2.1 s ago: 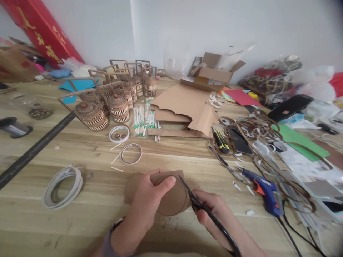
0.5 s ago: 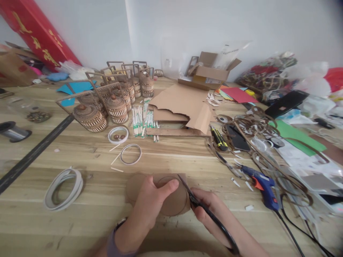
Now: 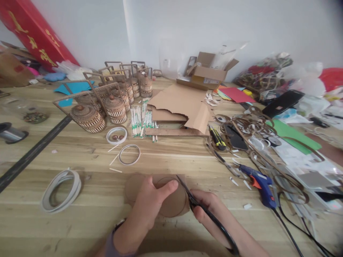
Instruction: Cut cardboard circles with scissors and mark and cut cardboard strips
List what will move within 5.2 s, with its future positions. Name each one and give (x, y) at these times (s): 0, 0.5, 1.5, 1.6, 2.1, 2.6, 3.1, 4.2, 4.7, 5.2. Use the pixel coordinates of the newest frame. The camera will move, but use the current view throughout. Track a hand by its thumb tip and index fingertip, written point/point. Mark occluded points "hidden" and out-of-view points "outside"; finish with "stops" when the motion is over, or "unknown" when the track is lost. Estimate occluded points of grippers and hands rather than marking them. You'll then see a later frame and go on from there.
black scissors: (202, 207) (203, 210) (206, 212) (206, 211) (204, 211) (205, 212) (206, 213) (209, 217) stops
brown cardboard piece with traced circle: (171, 196) (173, 199) (175, 202) (174, 202) (174, 199) (174, 200) (175, 202) (176, 206) (179, 209) (178, 210)
left hand: (174, 180)/(165, 179) (177, 183)/(168, 178) (181, 187)/(174, 179) (181, 187)/(173, 179) (182, 185)/(177, 180) (179, 183)/(176, 180) (180, 185)/(177, 181) (182, 189)/(178, 183) (185, 193)/(183, 188) (185, 194)/(184, 188)
right hand: (194, 210)/(195, 214) (196, 212)/(197, 218) (198, 215)/(198, 219) (197, 215)/(198, 219) (195, 215)/(197, 219) (201, 217)/(192, 217) (200, 216)/(199, 221) (202, 224)/(200, 228) (200, 223)/(201, 226) (200, 224)/(204, 228)

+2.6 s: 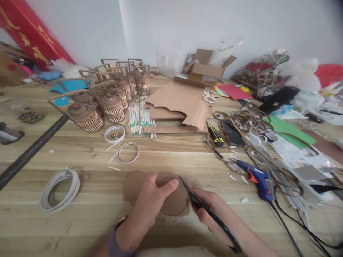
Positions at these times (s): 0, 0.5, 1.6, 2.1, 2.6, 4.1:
black scissors: (203, 206) (204, 207) (207, 211) (210, 212) (209, 212) hidden
brown cardboard piece with traced circle: (173, 196) (174, 197) (175, 202) (178, 204) (177, 205) (176, 194)
left hand: (177, 179)/(175, 177) (178, 180)/(175, 177) (181, 184)/(176, 179) (184, 188)/(182, 184) (184, 189)/(183, 184) (184, 182)/(178, 178)
right hand: (199, 210)/(190, 211) (198, 210)/(197, 215) (200, 217)/(199, 222) (198, 216)/(200, 220) (199, 217)/(202, 221) unknown

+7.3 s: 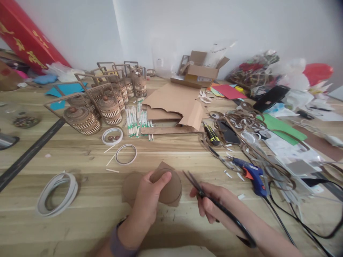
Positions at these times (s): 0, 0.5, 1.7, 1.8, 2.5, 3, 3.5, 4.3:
black scissors: (209, 199) (203, 201) (201, 201) (201, 201) (196, 198) (197, 198) (199, 200) (200, 201)
brown cardboard piece with traced circle: (167, 186) (170, 191) (174, 197) (174, 197) (170, 190) (170, 192) (171, 194) (174, 198)
left hand: (173, 171)/(168, 170) (177, 176)/(173, 176) (178, 182)/(173, 178) (179, 182)/(174, 178) (178, 176)/(173, 173) (178, 179)/(170, 173) (179, 181)/(170, 174) (181, 185)/(173, 178)
right hand: (195, 194)/(190, 198) (192, 198)/(192, 210) (191, 200)/(199, 213) (192, 201)/(200, 213) (186, 197)/(190, 207) (187, 196)/(192, 209) (190, 199)/(194, 210) (193, 202)/(198, 213)

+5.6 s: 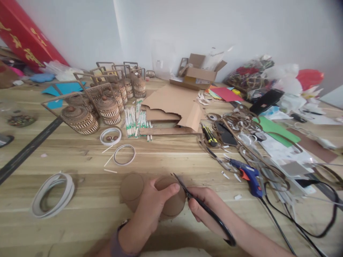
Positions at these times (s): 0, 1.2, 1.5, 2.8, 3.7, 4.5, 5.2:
black scissors: (197, 201) (201, 181) (196, 181) (200, 198) (200, 197) (201, 202) (203, 204)
right hand: (188, 199)/(195, 212) (180, 180)/(182, 168) (176, 178)/(179, 169) (191, 197)/(189, 204) (192, 197)/(194, 209) (195, 206)/(196, 213) (199, 208)/(192, 214)

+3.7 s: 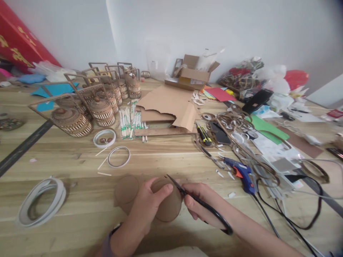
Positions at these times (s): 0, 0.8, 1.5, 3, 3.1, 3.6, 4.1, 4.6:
black scissors: (194, 198) (195, 203) (196, 205) (195, 205) (195, 205) (195, 206) (188, 199) (192, 199)
brown cardboard piece with traced circle: (166, 200) (169, 203) (168, 202) (168, 203) (168, 204) (169, 206) (164, 192) (167, 196)
left hand: (174, 184)/(174, 181) (173, 187)/(168, 180) (174, 186)/(173, 183) (174, 188)/(169, 181) (175, 189)/(170, 181) (176, 192)/(169, 182) (172, 179)/(170, 176) (177, 184)/(174, 180)
right hand: (185, 198)/(189, 210) (188, 207)/(191, 213) (191, 209)/(186, 215) (186, 206)/(192, 218) (189, 208)/(191, 218) (186, 207)/(193, 218) (177, 197)/(181, 206) (183, 202)/(188, 210)

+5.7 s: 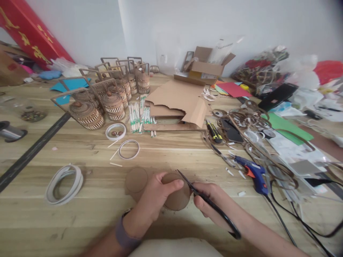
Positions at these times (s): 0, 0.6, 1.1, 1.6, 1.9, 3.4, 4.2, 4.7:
black scissors: (203, 196) (204, 198) (205, 197) (201, 189) (196, 190) (201, 192) (203, 194) (205, 195)
brown cardboard piece with traced circle: (176, 191) (177, 196) (179, 197) (176, 175) (171, 178) (175, 182) (177, 186) (178, 188)
left hand: (186, 182)/(183, 179) (190, 187)/(186, 182) (191, 191)/(189, 185) (180, 170)/(178, 167) (179, 169)/(177, 168) (180, 174)/(178, 170) (181, 178)/(175, 172) (184, 181)/(175, 173)
right hand: (193, 198)/(199, 206) (193, 199)/(204, 207) (195, 199)/(202, 207) (195, 176)/(194, 195) (188, 182)/(187, 196) (195, 184)/(189, 198) (197, 188)/(200, 201) (196, 186)/(200, 202)

